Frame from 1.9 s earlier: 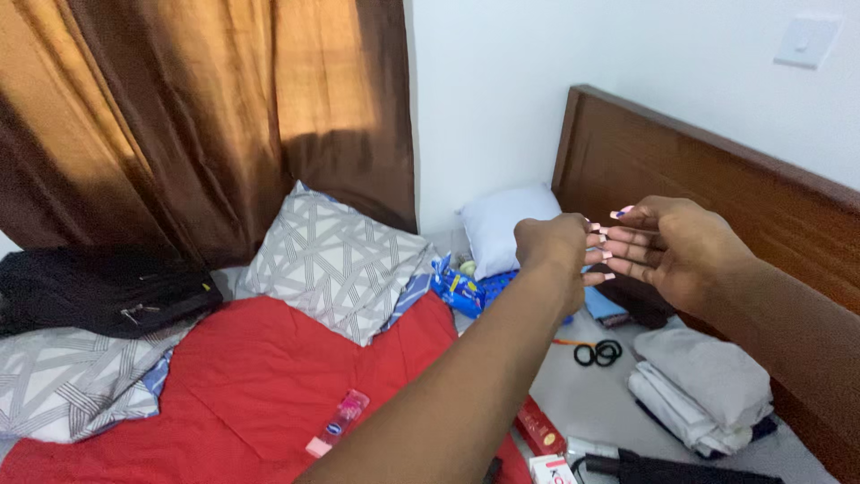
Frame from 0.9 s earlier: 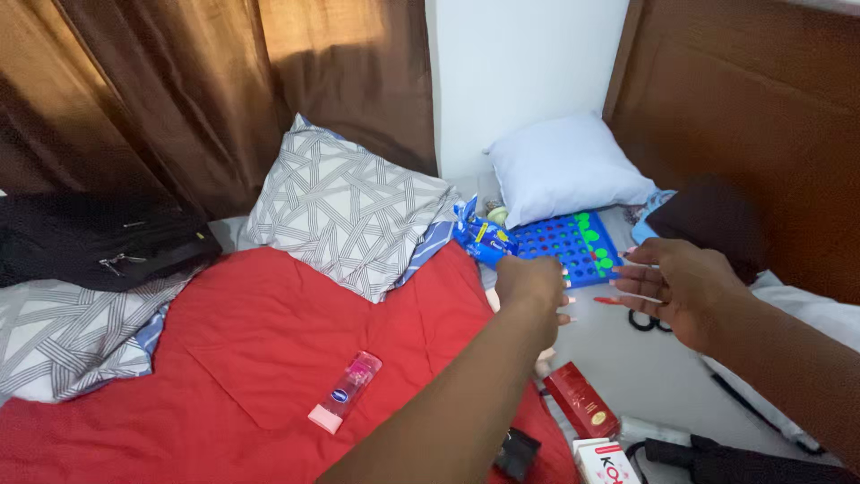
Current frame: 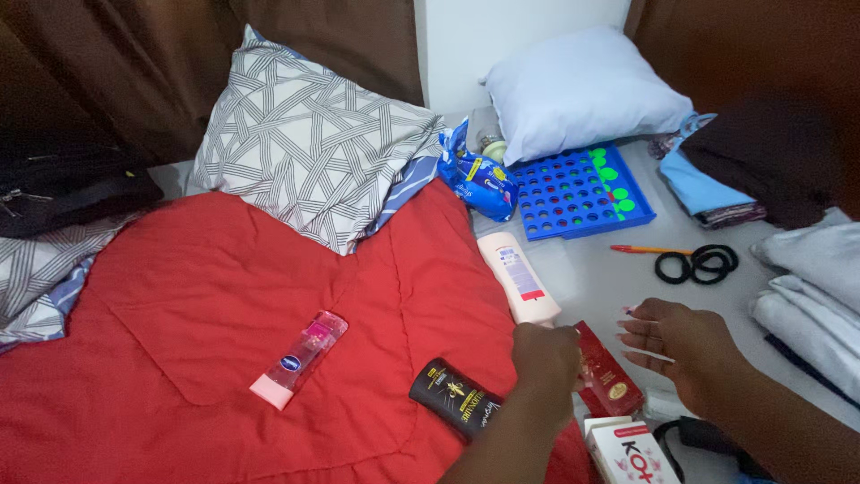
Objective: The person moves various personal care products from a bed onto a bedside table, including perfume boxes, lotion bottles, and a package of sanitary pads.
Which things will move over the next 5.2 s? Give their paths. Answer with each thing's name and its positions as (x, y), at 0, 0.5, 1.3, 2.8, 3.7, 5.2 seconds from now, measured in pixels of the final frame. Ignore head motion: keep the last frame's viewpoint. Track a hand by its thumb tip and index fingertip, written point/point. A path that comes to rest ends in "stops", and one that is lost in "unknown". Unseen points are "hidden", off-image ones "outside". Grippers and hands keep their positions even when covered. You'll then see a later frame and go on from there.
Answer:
red perfume box: (603, 372) (603, 372) (595, 365) (583, 351) (595, 333) (601, 327)
left hand: (573, 332)/(563, 332) (583, 352)/(569, 351) (594, 406)/(587, 383) (545, 340)/(567, 352) (538, 347)/(543, 355) (560, 324)/(574, 336)
right hand: (637, 306)/(630, 315) (621, 319)/(624, 327) (608, 347)/(610, 361) (599, 352)/(594, 324) (638, 336)/(633, 319) (622, 315)/(611, 284)

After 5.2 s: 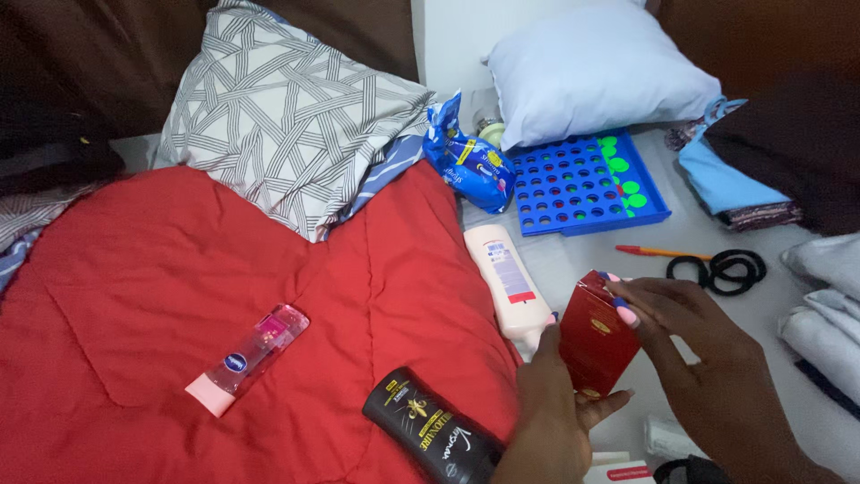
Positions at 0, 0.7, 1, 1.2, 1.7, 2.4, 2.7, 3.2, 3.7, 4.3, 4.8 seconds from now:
red perfume box: (598, 336) (729, 220) (803, 178) (828, 162) outside outside hidden hidden hidden hidden hidden
left hand: (548, 328)/(566, 343) (636, 219)/(673, 245) (687, 195)/(727, 231) (698, 213)/(679, 197) outside outside outside unknown
right hand: (628, 320)/(616, 279) (699, 291)/(758, 222) (755, 233)/(784, 201) (802, 213)/(817, 181) outside outside unknown

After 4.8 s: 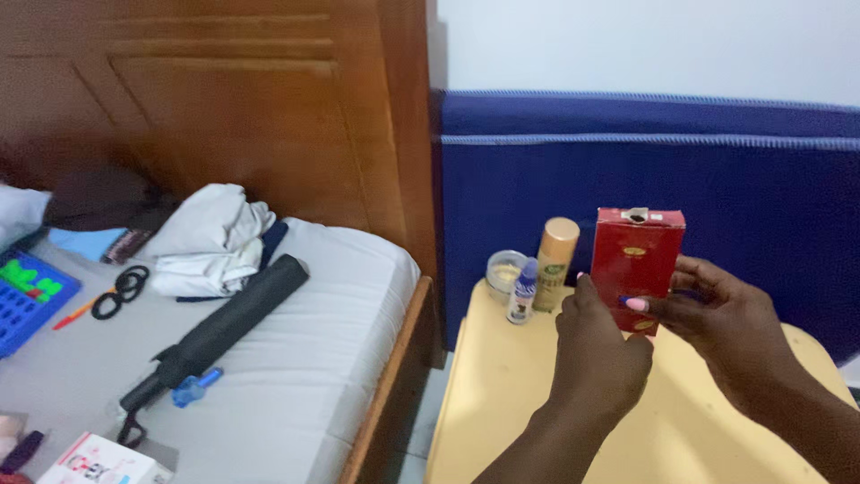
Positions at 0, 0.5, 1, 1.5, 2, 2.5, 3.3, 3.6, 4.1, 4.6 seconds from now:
red perfume box: (634, 266) (681, 337) (638, 345) (649, 336) (645, 338) (642, 334) (645, 326) (641, 324) (632, 322) (649, 326)
left hand: (639, 339)/(579, 275) (675, 409)/(631, 354) (615, 395)/(595, 338) (634, 405)/(603, 329) (638, 402)/(601, 332) (639, 370)/(582, 315) (633, 383)/(598, 318) (632, 386)/(604, 327) (633, 408)/(597, 329) (651, 390)/(608, 329)
right hand: (645, 300)/(647, 264) (679, 362)/(686, 328) (638, 366)/(646, 350) (652, 360)/(667, 329) (648, 371)/(670, 344) (642, 368)/(667, 347) (651, 354)/(667, 359) (649, 352)/(664, 356) (655, 356)/(660, 341) (658, 362)/(673, 334)

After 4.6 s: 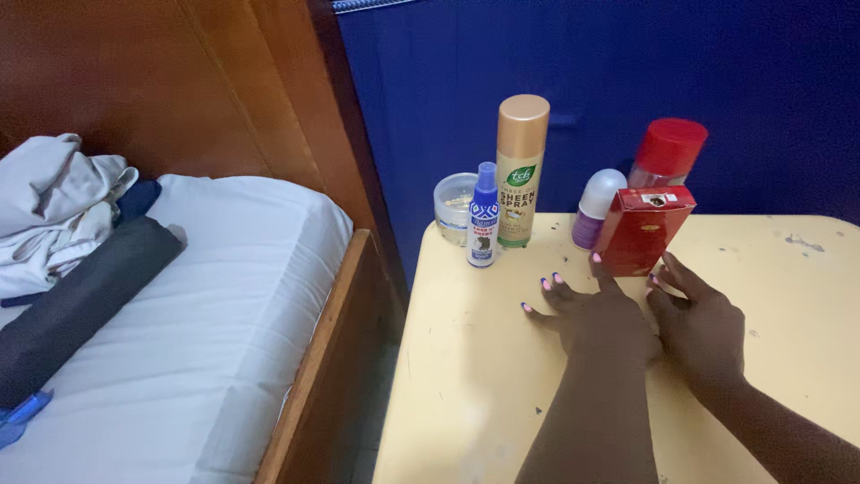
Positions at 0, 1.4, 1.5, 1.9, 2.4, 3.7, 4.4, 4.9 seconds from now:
red perfume box: (644, 231) (644, 198) (644, 198) (644, 198) (644, 198) hidden hidden hidden
left hand: (647, 330)/(585, 259) (607, 323)/(603, 319) (613, 309)/(609, 309) (587, 173)/(581, 167) outside unknown
right hand: (653, 292)/(670, 253) (643, 327)/(659, 311) (639, 314)/(655, 306) (605, 235)/(631, 227) outside unknown

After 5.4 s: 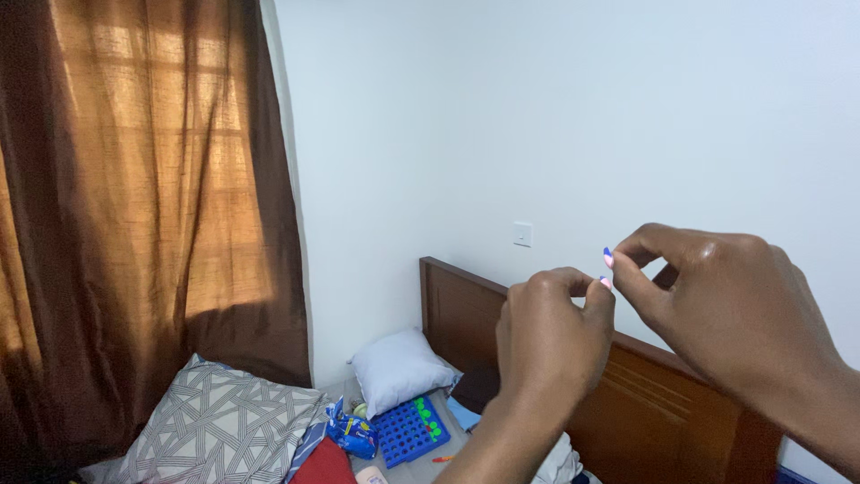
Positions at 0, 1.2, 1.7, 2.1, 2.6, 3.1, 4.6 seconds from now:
left hand: (605, 277)/(599, 291) (392, 263)/(408, 269) (308, 297)/(323, 303) (240, 324)/(258, 326) (144, 388)/(165, 389) (86, 453)/(111, 453) outside
right hand: (625, 274)/(647, 280) (417, 255)/(408, 277) (342, 283)/(334, 304) (278, 311)/(272, 327) (178, 364)/(169, 386) (125, 424)/(116, 445) outside

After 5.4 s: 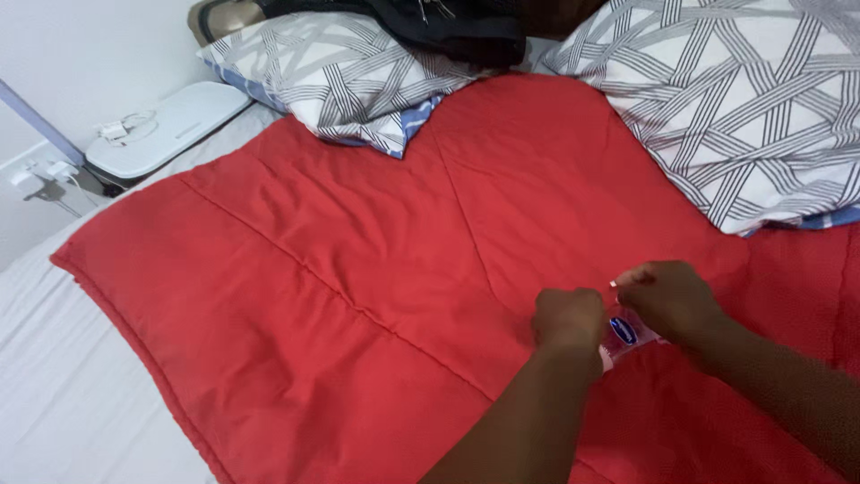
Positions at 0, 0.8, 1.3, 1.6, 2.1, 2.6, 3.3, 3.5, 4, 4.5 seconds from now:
clear pink Vaseline bottle: (628, 329) (639, 335) (742, 296) (844, 251) outside hidden hidden hidden hidden hidden
left hand: (585, 296)/(576, 307) (603, 340)/(592, 309) (771, 396)/(705, 304) outside/(825, 264) unknown
right hand: (621, 288)/(617, 291) (661, 358)/(657, 302) (740, 305)/(742, 294) outside unknown

